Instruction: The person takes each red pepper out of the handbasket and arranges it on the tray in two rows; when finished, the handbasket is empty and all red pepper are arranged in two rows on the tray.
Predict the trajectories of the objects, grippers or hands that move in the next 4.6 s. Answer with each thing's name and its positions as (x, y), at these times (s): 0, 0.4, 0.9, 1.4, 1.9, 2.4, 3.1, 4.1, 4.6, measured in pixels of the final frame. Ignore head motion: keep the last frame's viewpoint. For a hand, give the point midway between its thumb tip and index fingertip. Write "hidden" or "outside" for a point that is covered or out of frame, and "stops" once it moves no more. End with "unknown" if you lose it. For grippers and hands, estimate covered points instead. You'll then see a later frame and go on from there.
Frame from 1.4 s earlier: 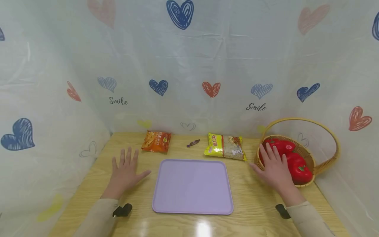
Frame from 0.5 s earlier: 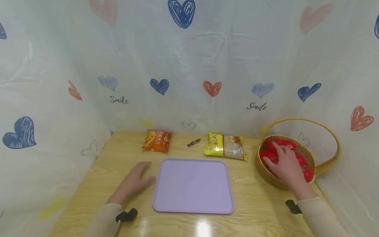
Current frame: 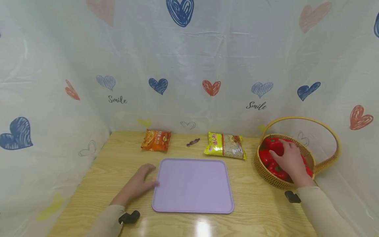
red bell pepper: (274, 144) (274, 144) (272, 143) (272, 144) (273, 143) (275, 143) (277, 142) (273, 143) (261, 147)
right hand: (276, 147) (275, 145) (272, 143) (273, 144) (273, 143) (276, 143) (278, 142) (274, 143) (263, 147)

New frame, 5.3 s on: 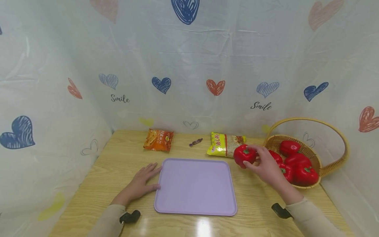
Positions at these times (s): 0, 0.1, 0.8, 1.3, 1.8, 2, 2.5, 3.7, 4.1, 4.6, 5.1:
red bell pepper: (245, 155) (242, 156) (222, 161) (208, 163) (197, 163) (192, 162) (184, 159) (174, 159) stops
right hand: (245, 157) (242, 158) (222, 164) (208, 166) (196, 165) (191, 165) (183, 161) (172, 163) (172, 160) (174, 160) (178, 160)

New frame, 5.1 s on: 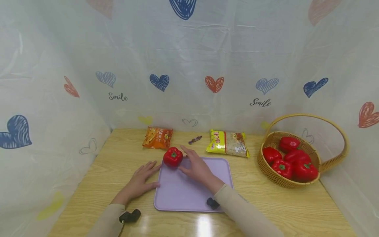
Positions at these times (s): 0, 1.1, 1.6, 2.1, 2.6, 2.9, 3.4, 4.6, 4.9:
right hand: (177, 158) (195, 161) (205, 161) (214, 163) (225, 164) (232, 165) (250, 165) (281, 166) (284, 168)

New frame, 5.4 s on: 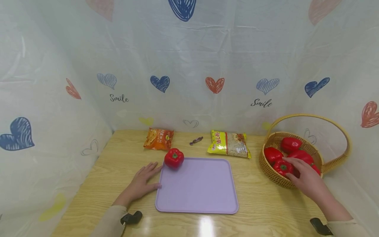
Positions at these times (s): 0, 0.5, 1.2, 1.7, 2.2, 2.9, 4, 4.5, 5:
red bell pepper: (284, 169) (284, 168) (282, 165) (281, 165) (281, 164) (282, 161) (277, 156) (273, 156) (262, 157)
right hand: (285, 170) (285, 171) (283, 169) (283, 169) (283, 167) (284, 163) (280, 159) (275, 158) (264, 158)

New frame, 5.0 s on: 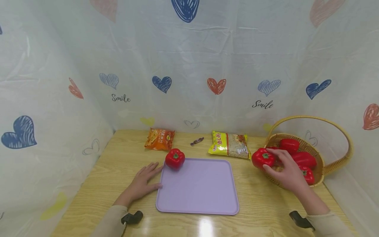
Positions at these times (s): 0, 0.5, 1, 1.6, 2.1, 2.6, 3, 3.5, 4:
red bell pepper: (264, 158) (251, 162) (238, 164) (223, 164) (211, 162) (203, 161) (199, 160) stops
right hand: (265, 160) (252, 163) (238, 164) (223, 165) (211, 163) (203, 161) (199, 160) stops

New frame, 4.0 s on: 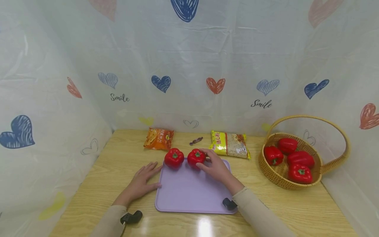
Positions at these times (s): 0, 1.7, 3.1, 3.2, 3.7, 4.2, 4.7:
right hand: (196, 158) (211, 159) (248, 162) (255, 163) (268, 163) (282, 164) (295, 166)

